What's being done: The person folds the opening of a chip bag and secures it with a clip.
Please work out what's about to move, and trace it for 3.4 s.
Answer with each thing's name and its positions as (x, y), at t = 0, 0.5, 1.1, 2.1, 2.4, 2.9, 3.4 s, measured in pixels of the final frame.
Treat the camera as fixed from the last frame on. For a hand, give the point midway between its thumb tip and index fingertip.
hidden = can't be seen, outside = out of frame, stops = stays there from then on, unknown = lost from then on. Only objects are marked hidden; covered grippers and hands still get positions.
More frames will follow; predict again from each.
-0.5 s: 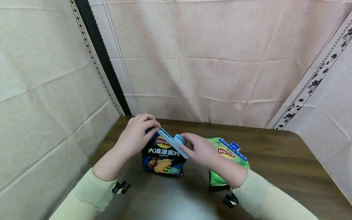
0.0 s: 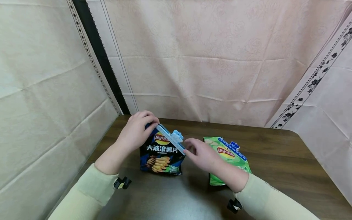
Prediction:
left hand: (157, 125) (156, 120) (158, 120) (162, 120) (164, 122) (165, 128) (164, 131)
right hand: (182, 148) (182, 161) (177, 178) stops

